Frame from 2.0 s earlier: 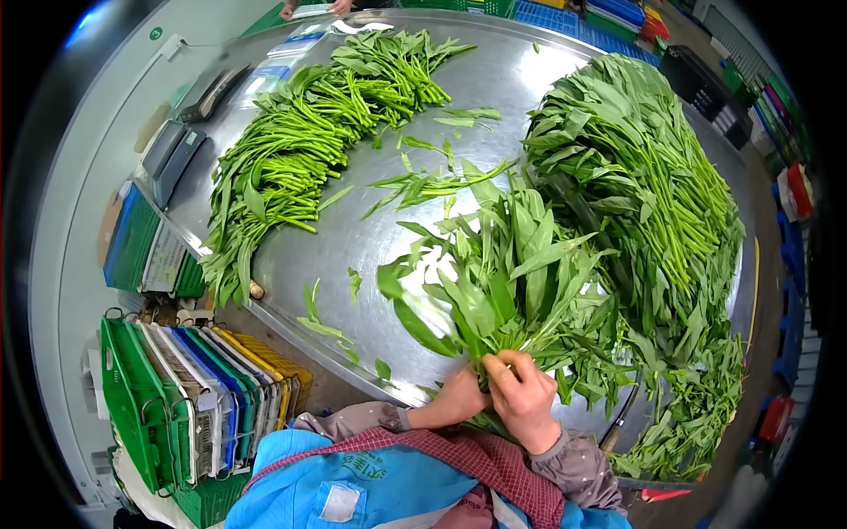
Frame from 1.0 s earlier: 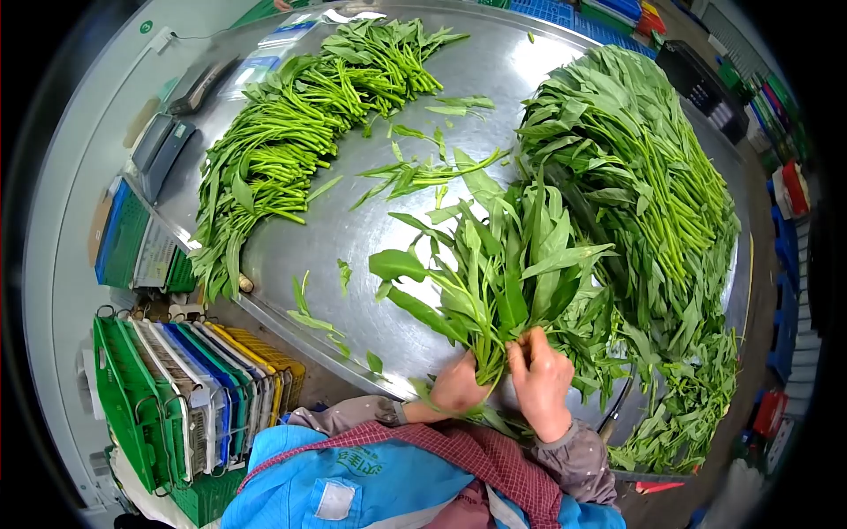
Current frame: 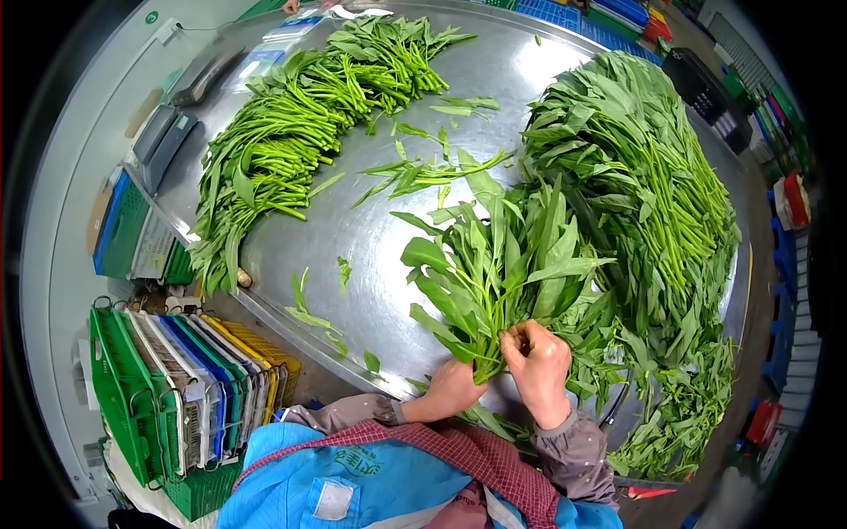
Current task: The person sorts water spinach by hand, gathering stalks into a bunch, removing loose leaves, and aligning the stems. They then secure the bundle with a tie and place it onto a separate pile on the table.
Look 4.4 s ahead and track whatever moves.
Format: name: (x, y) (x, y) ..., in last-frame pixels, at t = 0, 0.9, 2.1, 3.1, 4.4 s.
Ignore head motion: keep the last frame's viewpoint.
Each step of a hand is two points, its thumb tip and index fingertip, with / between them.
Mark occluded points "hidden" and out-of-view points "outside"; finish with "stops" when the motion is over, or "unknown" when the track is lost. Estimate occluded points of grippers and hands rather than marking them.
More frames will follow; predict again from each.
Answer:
bunch of water spinach: (498, 284) (507, 286) (505, 284) (494, 304) (506, 291)
left hand: (486, 379)/(478, 365) (484, 375)/(477, 350) (483, 375)/(478, 360) (474, 378)/(486, 365) (499, 388)/(509, 362)
right hand: (510, 335)/(519, 339) (513, 321)/(519, 316) (523, 315)/(523, 318) (535, 351)/(509, 353) (498, 379)/(517, 348)

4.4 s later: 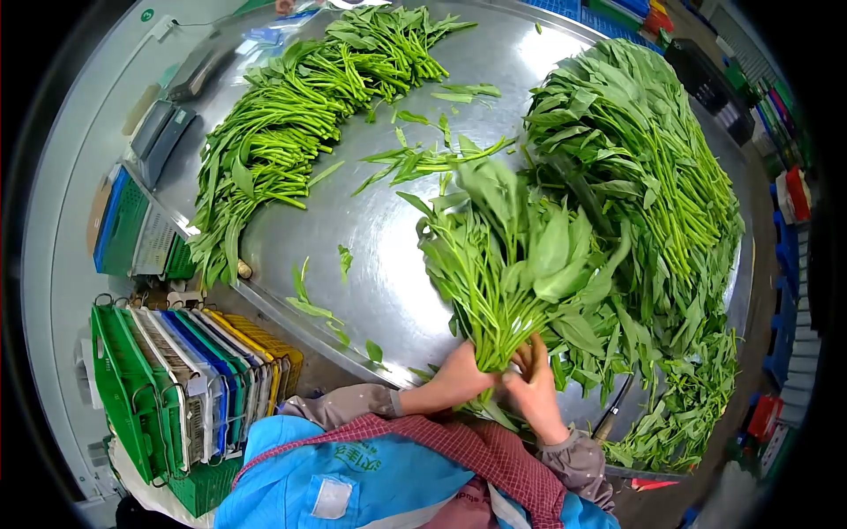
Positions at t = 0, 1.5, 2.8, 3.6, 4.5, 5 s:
bunch of water spinach: (510, 278) (525, 309) outside hidden hidden hidden
bunch of water spinach: hidden hidden hidden hidden (629, 150) (603, 160)
left hand: (504, 377)/(514, 350) (507, 401)/(516, 377) (393, 38)/(398, 19) (461, 99)/(446, 80) (625, 257)/(623, 243) (614, 223)/(623, 220)
right hand: (503, 368)/(522, 336) (516, 380)/(523, 381) (533, 356)/(532, 355) (662, 235)/(698, 202) (655, 227)/(680, 209) (619, 271)/(648, 245)

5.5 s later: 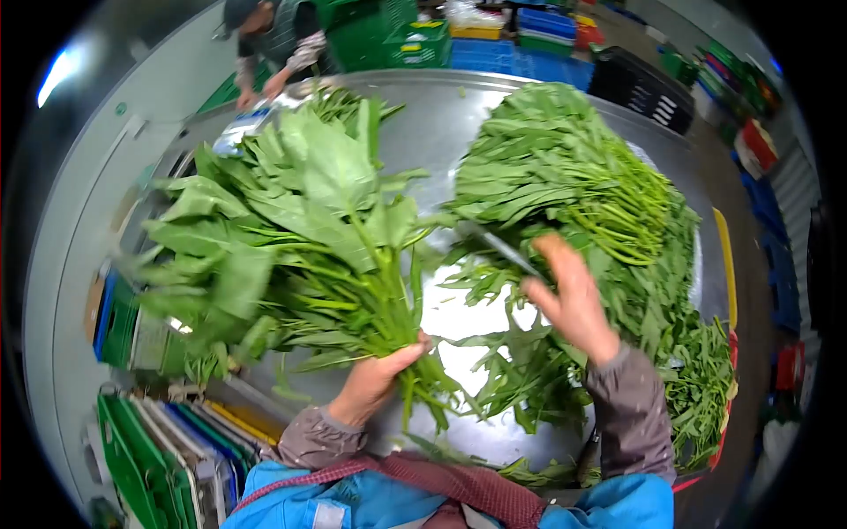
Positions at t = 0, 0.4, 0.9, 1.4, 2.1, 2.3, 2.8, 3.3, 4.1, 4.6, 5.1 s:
bunch of water spinach: (318, 258) (435, 342) (454, 345) (426, 360) (448, 391) (459, 387) (454, 388) (464, 388) (396, 339) (402, 369) (416, 385)
knife with wooden handle: (593, 443) (593, 443) (593, 443) (596, 429) (512, 375) (529, 387) (568, 415) stops
left hand: (418, 347)/(425, 333) (433, 430)/(439, 405) (484, 405)/(520, 408) (495, 389)/(511, 367) (495, 398)/(500, 378) (496, 394)/(496, 371) (538, 327)/(529, 314) (424, 380)/(432, 334) (354, 357)/(392, 323) (358, 357)/(408, 342) (376, 371)/(430, 352)
right hand: (529, 297)/(537, 250) (475, 417)/(448, 415) (495, 430)/(464, 436) (586, 441)/(603, 427) (522, 400)/(527, 394) (537, 405)/(540, 402) (476, 427)/(520, 358) (484, 381)/(479, 359) (523, 404)/(520, 393) (538, 395)/(535, 384) (472, 377)/(482, 356)

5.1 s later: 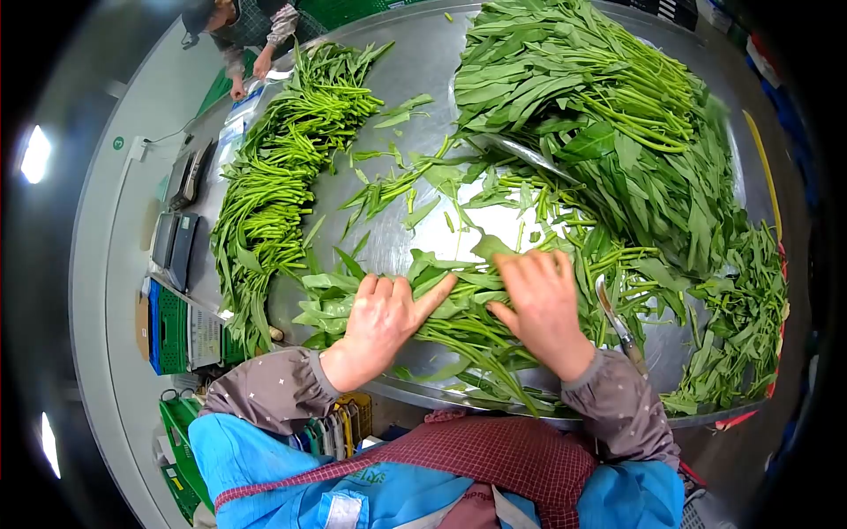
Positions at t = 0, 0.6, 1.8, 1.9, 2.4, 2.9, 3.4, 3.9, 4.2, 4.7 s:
bunch of water spinach: (443, 311) (451, 314) (449, 327) (441, 325) (395, 276) (430, 281) (428, 293) (431, 301) (434, 295) (436, 296)
left hand: (399, 302)/(452, 271) (402, 308)/(454, 275) (409, 321)/(462, 294) (402, 323)/(454, 297) (403, 341)/(411, 293) (398, 322)/(396, 265) (393, 321)/(397, 270) (375, 310)/(410, 269) stops
right hand: (505, 294)/(512, 267) (513, 307)/(519, 292) (525, 280)/(526, 245) (520, 296)/(522, 283) (574, 236)/(563, 213) (531, 272)/(527, 265) (537, 263)/(542, 240) (513, 279)/(513, 263) (543, 254)/(548, 242) (565, 218)/(558, 215)

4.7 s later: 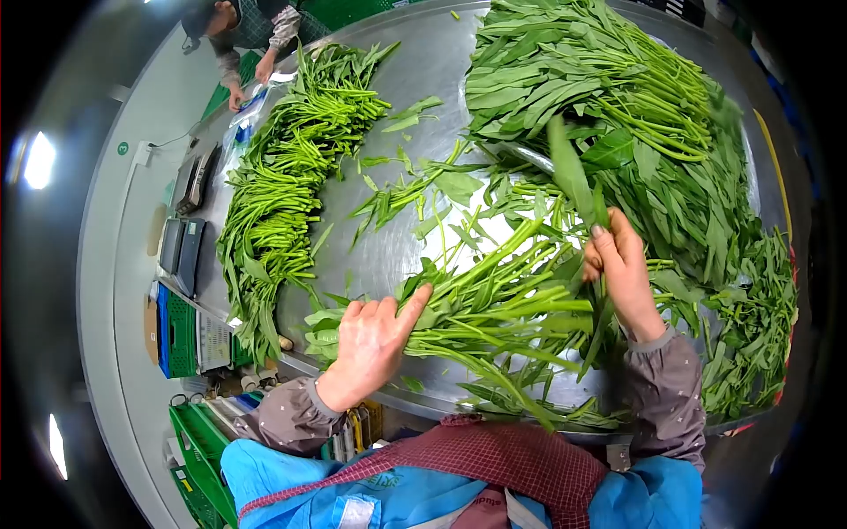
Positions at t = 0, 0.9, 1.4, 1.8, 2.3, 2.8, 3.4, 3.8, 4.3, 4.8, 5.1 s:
bunch of water spinach: (450, 315) (391, 300) (417, 325) (414, 324) (429, 326) (411, 319) (423, 334) (428, 337) (420, 330) (393, 319) (396, 319)
handful of loose spinach leaves: (585, 205) (640, 222) (554, 227) (550, 214) (498, 251) (624, 297) hidden hidden hidden hidden hidden
left hand: (388, 327)/(425, 286) (393, 369)/(402, 317) (400, 397)/(424, 347) (408, 394)/(430, 342) (419, 386)/(433, 336) (398, 384)/(420, 337) (400, 415)/(437, 375) (401, 411)/(436, 372) (394, 398)/(430, 361) (371, 389)/(405, 348) (370, 390)/(404, 346)
right hand: (584, 236)/(577, 231) (619, 248)/(607, 226) (561, 226)/(553, 234) (532, 265)/(536, 261) (492, 286)/(495, 284) (609, 333)/(598, 298) (581, 225)/(576, 232) (588, 203)/(583, 203) (543, 264)/(533, 254) (628, 228)/(612, 231) (512, 306)/(506, 298)

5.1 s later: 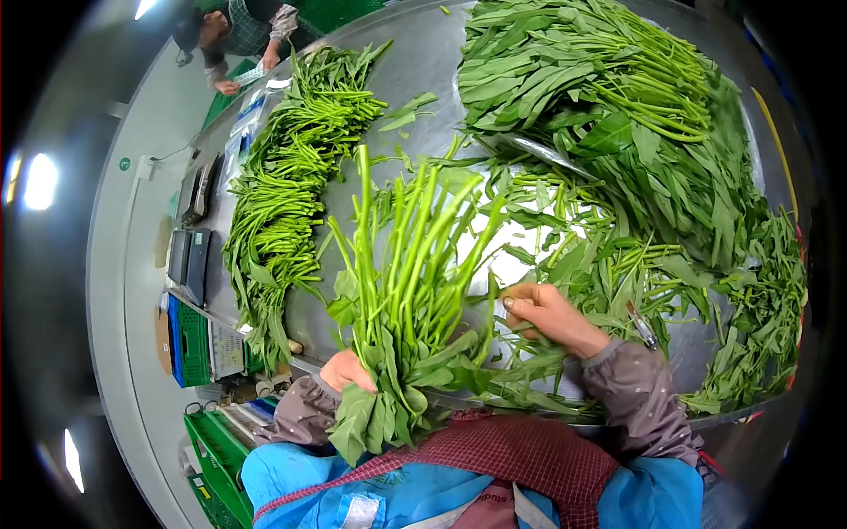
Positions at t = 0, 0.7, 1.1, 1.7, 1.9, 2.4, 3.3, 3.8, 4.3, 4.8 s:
bunch of water spinach: (400, 317) (440, 386) (449, 385) (392, 393) (405, 348) (482, 338) (474, 299) (468, 288) (542, 312) (552, 280)
left hand: (376, 389)/(410, 344) (409, 428)/(453, 388) (403, 428)/(447, 381) (383, 390)/(418, 370) (417, 359)/(469, 345) (462, 410)/(477, 399) (498, 368)/(527, 351) (491, 371)/(503, 361) (491, 375)/(502, 353) (498, 393)/(510, 365)
right hand: (516, 299)/(510, 291) (478, 328)/(454, 310) (641, 199)/(633, 169) (491, 410)/(473, 391) (492, 459)/(479, 401) (488, 428)/(489, 390) (520, 381)/(482, 406) (673, 354)/(694, 333) (561, 365)/(532, 353) (560, 367)/(541, 349)

